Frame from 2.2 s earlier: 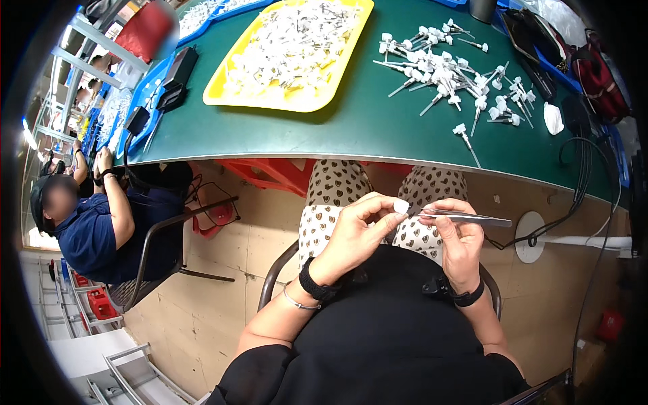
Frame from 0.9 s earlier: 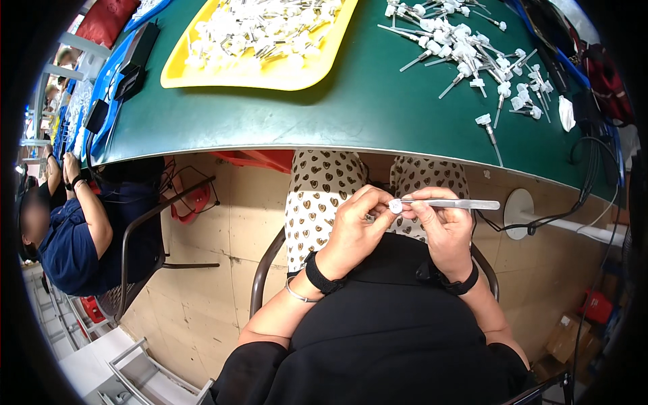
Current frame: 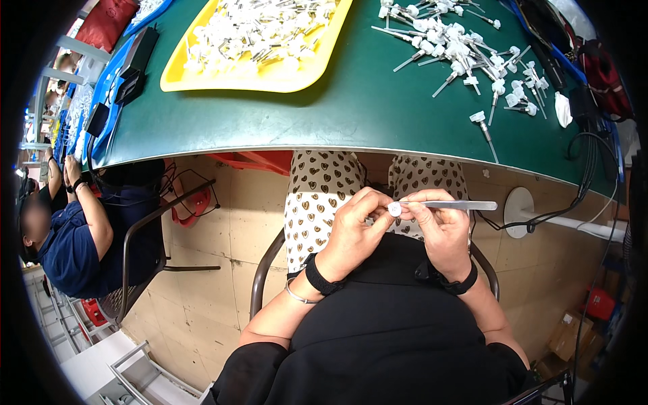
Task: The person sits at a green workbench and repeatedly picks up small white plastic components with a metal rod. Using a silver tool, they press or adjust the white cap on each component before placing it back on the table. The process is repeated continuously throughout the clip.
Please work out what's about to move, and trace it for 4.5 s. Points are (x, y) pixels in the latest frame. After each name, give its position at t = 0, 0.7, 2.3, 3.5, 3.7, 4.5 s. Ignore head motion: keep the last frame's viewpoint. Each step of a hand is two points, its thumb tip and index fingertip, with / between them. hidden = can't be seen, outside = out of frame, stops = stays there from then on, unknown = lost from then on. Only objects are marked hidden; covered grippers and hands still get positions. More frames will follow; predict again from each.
silver metal tweezers: (451, 205) (452, 206) (452, 213) (455, 211) (454, 215) (446, 239)
right hand: (413, 203)/(408, 199) (417, 205)/(410, 200) (413, 210)/(410, 206) (416, 209)/(412, 207) (414, 211)/(410, 210) (404, 223)/(407, 214)

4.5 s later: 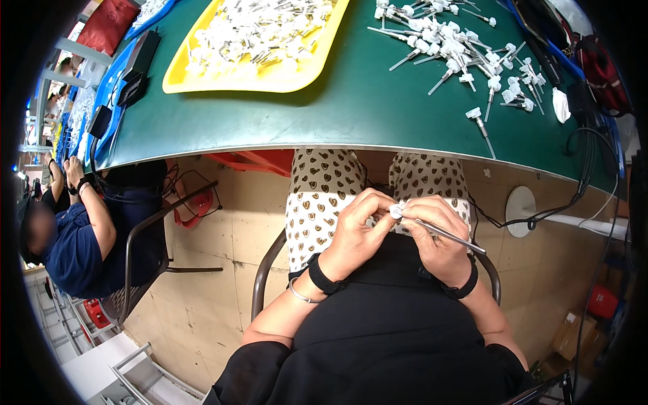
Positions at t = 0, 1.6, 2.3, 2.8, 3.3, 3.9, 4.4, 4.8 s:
silver metal tweezers: (446, 235) (450, 225) (459, 218) (463, 210) (465, 210) (483, 208) (482, 211) (472, 215)
white plastic component with metal rod: (480, 124) (480, 124) (480, 124) (480, 124) (480, 124) (482, 136) (427, 130) (403, 204)
left hand: (394, 214)/(394, 208) (397, 220)/(396, 215) (396, 216)/(393, 214) (386, 212)/(392, 204) (389, 215)/(396, 206) (481, 143)/(477, 125) (423, 145)/(412, 121) (403, 213)/(402, 205)
right hand: (404, 220)/(406, 211) (406, 217)/(408, 213) (416, 216)/(417, 204) (427, 208)/(428, 195) (430, 208)/(430, 197) (449, 203)/(448, 192) (449, 208)/(448, 196) (435, 216)/(433, 201)

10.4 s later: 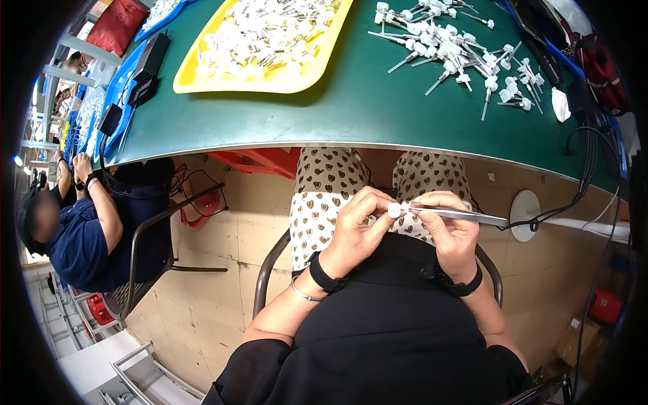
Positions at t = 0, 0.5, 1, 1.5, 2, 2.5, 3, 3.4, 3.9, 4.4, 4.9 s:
silver metal tweezers: (460, 215) (467, 208) (477, 207) (477, 208) (474, 208) (470, 214) (456, 210) (457, 210) (458, 211) (456, 216) (459, 203)
white plastic component with metal rod: (396, 210) (391, 205) (263, 41) hidden hidden hidden hidden hidden hidden hidden hidden
white plastic component with metal rod: (444, 75) (444, 75) (444, 75) (427, 63) (403, 48) (406, 200) (403, 205) stops
left hand: (395, 212)/(392, 210) (386, 207)/(394, 197) (280, 41)/(262, 16) (435, 83)/(421, 76) (410, 58)/(413, 68) (405, 210)/(408, 200) (400, 210)/(404, 200) unknown
right hand: (419, 214)/(421, 203) (432, 207)/(433, 194) (443, 202)/(444, 189) (441, 203)/(441, 193) (440, 204)/(440, 195) (432, 212)/(433, 199) (417, 206)/(416, 197) (417, 205)/(416, 198) (417, 206)/(416, 199) stops

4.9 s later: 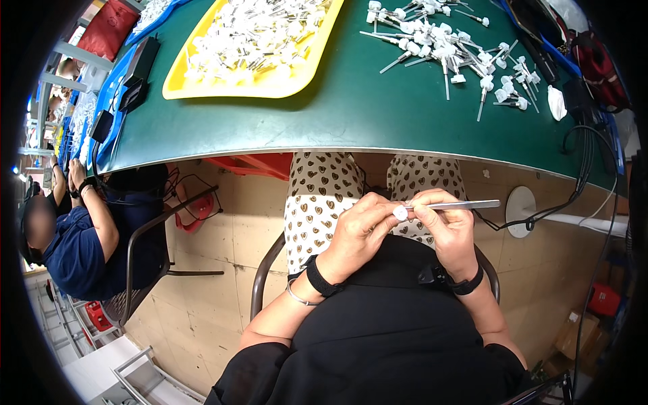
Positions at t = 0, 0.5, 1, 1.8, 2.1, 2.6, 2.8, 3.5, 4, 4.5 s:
silver metal tweezers: (455, 206) (452, 208) (454, 219) (455, 215) (456, 212) (454, 215) (454, 215) (452, 227) (455, 223) (454, 222)

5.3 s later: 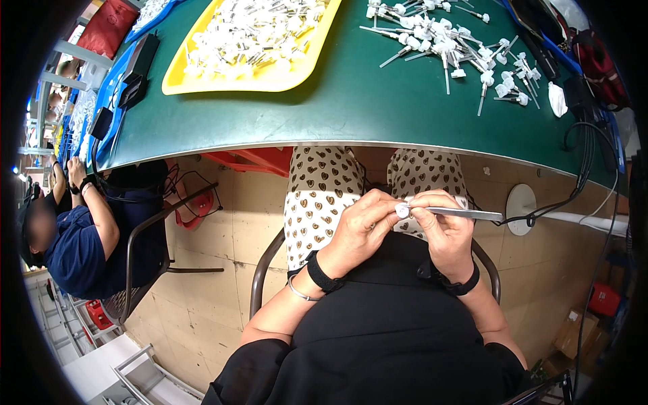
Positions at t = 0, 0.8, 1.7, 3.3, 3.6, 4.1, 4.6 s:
silver metal tweezers: (456, 213) (451, 220) (474, 201) (456, 210) stops
white plastic component with metal rod: (405, 50) (405, 50) (405, 50) (396, 205) stops
left hand: (399, 215)/(404, 205) (398, 216)/(404, 205) (287, 42)/(272, 5) (396, 212)/(400, 202) (396, 213)/(400, 203) stops
right hand: (415, 210)/(412, 204) (411, 214)/(412, 206) (440, 199)/(437, 191) (415, 208)/(414, 197) (417, 206)/(414, 196) (418, 205)/(413, 198) (412, 208)/(410, 202)

